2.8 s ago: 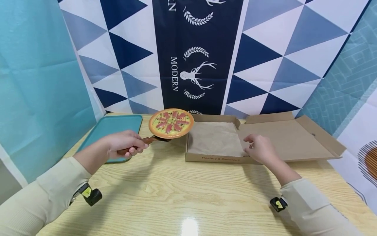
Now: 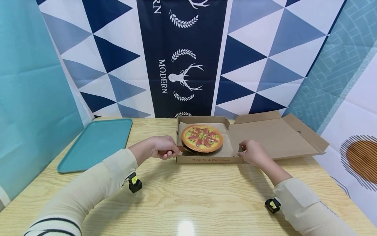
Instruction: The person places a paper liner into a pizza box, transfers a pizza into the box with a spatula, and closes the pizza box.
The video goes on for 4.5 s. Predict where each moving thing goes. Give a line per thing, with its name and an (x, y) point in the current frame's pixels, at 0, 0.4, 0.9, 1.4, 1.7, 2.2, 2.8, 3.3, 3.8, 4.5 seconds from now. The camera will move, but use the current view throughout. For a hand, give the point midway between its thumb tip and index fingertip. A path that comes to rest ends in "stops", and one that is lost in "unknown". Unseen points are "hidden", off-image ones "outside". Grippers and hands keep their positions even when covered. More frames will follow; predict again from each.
metal spatula with wooden handle: (186, 149) (186, 148) (185, 145) (186, 142) (185, 141) (178, 140) (174, 140) (171, 140) (162, 135) (156, 142)
left hand: (184, 155) (186, 153) (177, 146) (178, 139) (176, 137) (167, 132) (163, 128) (164, 124) (154, 121) (135, 138)

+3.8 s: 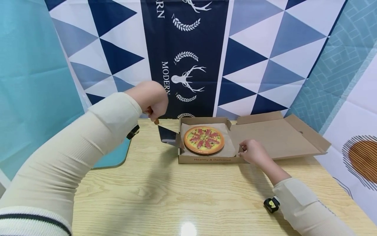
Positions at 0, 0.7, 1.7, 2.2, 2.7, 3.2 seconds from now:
metal spatula with wooden handle: (165, 134) (156, 140) (161, 141) (156, 140) (142, 142) (128, 140)
left hand: (157, 121) (139, 137) (145, 147) (137, 151) (125, 153) (113, 152)

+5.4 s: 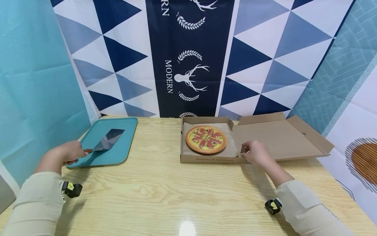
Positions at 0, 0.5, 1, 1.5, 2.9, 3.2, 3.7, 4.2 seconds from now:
right hand: (248, 151) (248, 150) (248, 151) (248, 151) (248, 151) (249, 151) (254, 148) (275, 142)

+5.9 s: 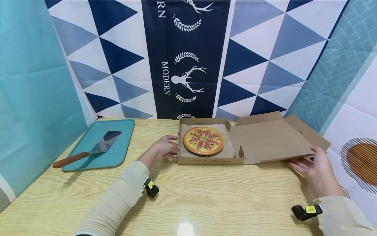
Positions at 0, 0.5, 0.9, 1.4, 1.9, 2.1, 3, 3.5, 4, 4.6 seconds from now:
round toy pizza: (204, 140) (204, 140) (204, 140) (204, 140) (204, 140) (204, 140) (197, 148) (196, 151) stops
cardboard pizza box: hidden (231, 140) (231, 140) (231, 140) (231, 140) (231, 141) (224, 137) (218, 137) (215, 137) (215, 138)
left hand: (185, 143) (185, 143) (184, 143) (185, 137) (185, 134) (184, 136) (177, 147) (176, 153) (178, 158) (177, 157)

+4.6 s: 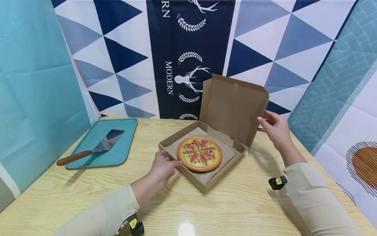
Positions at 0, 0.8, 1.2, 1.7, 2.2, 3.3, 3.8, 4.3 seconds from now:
cardboard pizza box: (217, 138) (217, 138) (217, 138) (213, 137) (209, 136) (202, 136) stops
left hand: (179, 157) (175, 136) (177, 137) (176, 141) (174, 146) (173, 154) (177, 115) (178, 106)
right hand: (267, 114) (263, 120) (262, 119) (257, 116) (251, 113) (238, 110) stops

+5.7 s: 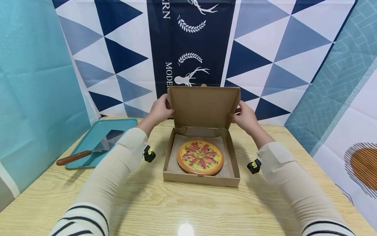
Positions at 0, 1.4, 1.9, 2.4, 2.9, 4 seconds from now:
left hand: (179, 105) (177, 118) (175, 115) (177, 128) (177, 142) (182, 147)
right hand: (238, 109) (239, 122) (240, 123) (239, 129) (237, 144) (235, 149)

